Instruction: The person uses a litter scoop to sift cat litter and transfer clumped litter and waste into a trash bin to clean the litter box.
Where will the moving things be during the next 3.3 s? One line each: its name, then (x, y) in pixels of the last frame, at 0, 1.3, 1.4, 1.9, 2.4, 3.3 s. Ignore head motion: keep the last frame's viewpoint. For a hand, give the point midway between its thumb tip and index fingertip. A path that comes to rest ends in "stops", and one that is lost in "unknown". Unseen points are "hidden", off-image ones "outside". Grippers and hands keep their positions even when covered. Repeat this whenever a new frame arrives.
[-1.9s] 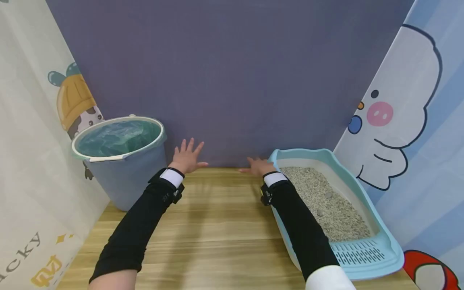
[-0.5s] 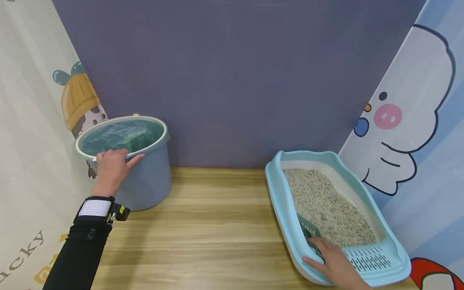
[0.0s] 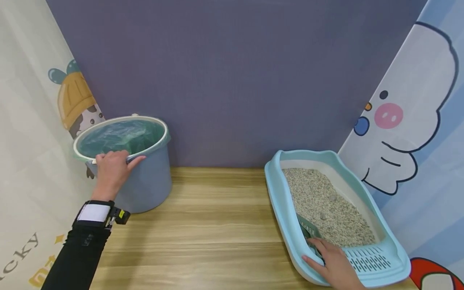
blue trash bin with green liner: (128, 161) (214, 188) (219, 191) (227, 195) stops
left hand: (134, 164) (243, 207) (251, 211) (270, 213) (270, 213) (266, 226)
right hand: (307, 250) (308, 251) (308, 251) (308, 251) (308, 251) (313, 240)

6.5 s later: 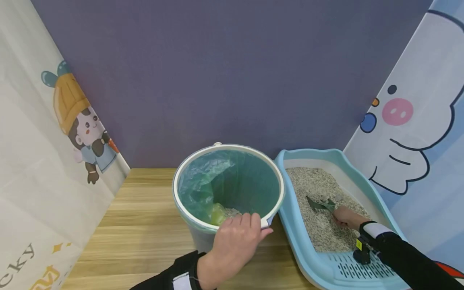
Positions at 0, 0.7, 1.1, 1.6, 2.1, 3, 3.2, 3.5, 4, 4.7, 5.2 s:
green slotted litter scoop: hidden hidden (343, 183) (348, 176) (347, 172) (330, 179) (325, 180) (329, 181) (334, 181) (330, 173) (305, 139)

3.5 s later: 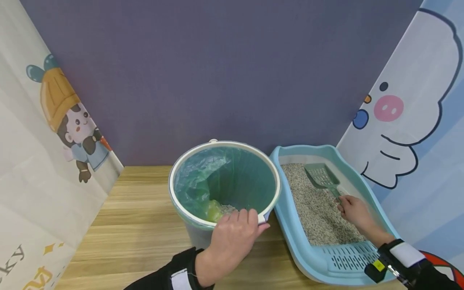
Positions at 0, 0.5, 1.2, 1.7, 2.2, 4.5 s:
green slotted litter scoop: (323, 177) (328, 177) (324, 169) (300, 136) (243, 153) hidden
right hand: (342, 201) (345, 198) (343, 189) (325, 159) (281, 167) unknown

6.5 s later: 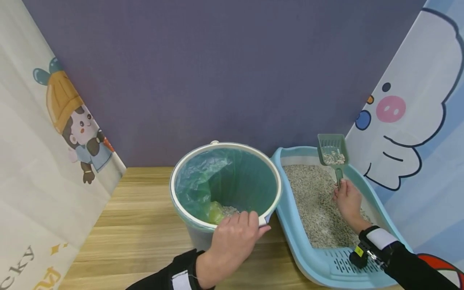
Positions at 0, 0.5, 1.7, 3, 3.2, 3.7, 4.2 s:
green slotted litter scoop: (334, 153) (336, 155) (327, 167) (326, 165) (321, 157) (307, 142) (250, 142)
right hand: (342, 184) (353, 183) (343, 187) (340, 183) (339, 179) (327, 164) (286, 165)

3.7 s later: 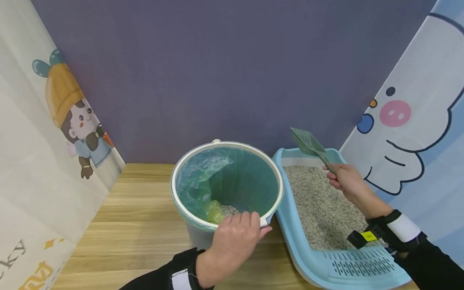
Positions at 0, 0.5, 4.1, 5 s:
green slotted litter scoop: (310, 144) (254, 142) (328, 173) (341, 152)
right hand: (330, 167) (290, 167) (341, 195) (354, 182)

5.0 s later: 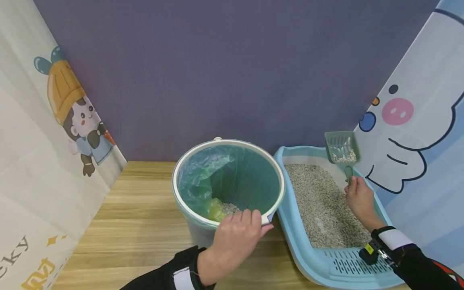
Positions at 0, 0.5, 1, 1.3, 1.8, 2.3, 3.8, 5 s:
green slotted litter scoop: (343, 151) (340, 162) (331, 162) (327, 166) (333, 156) (331, 165) (256, 127) (238, 167)
right hand: (356, 181) (361, 190) (347, 184) (344, 186) (357, 185) (351, 186) (291, 150) (279, 170)

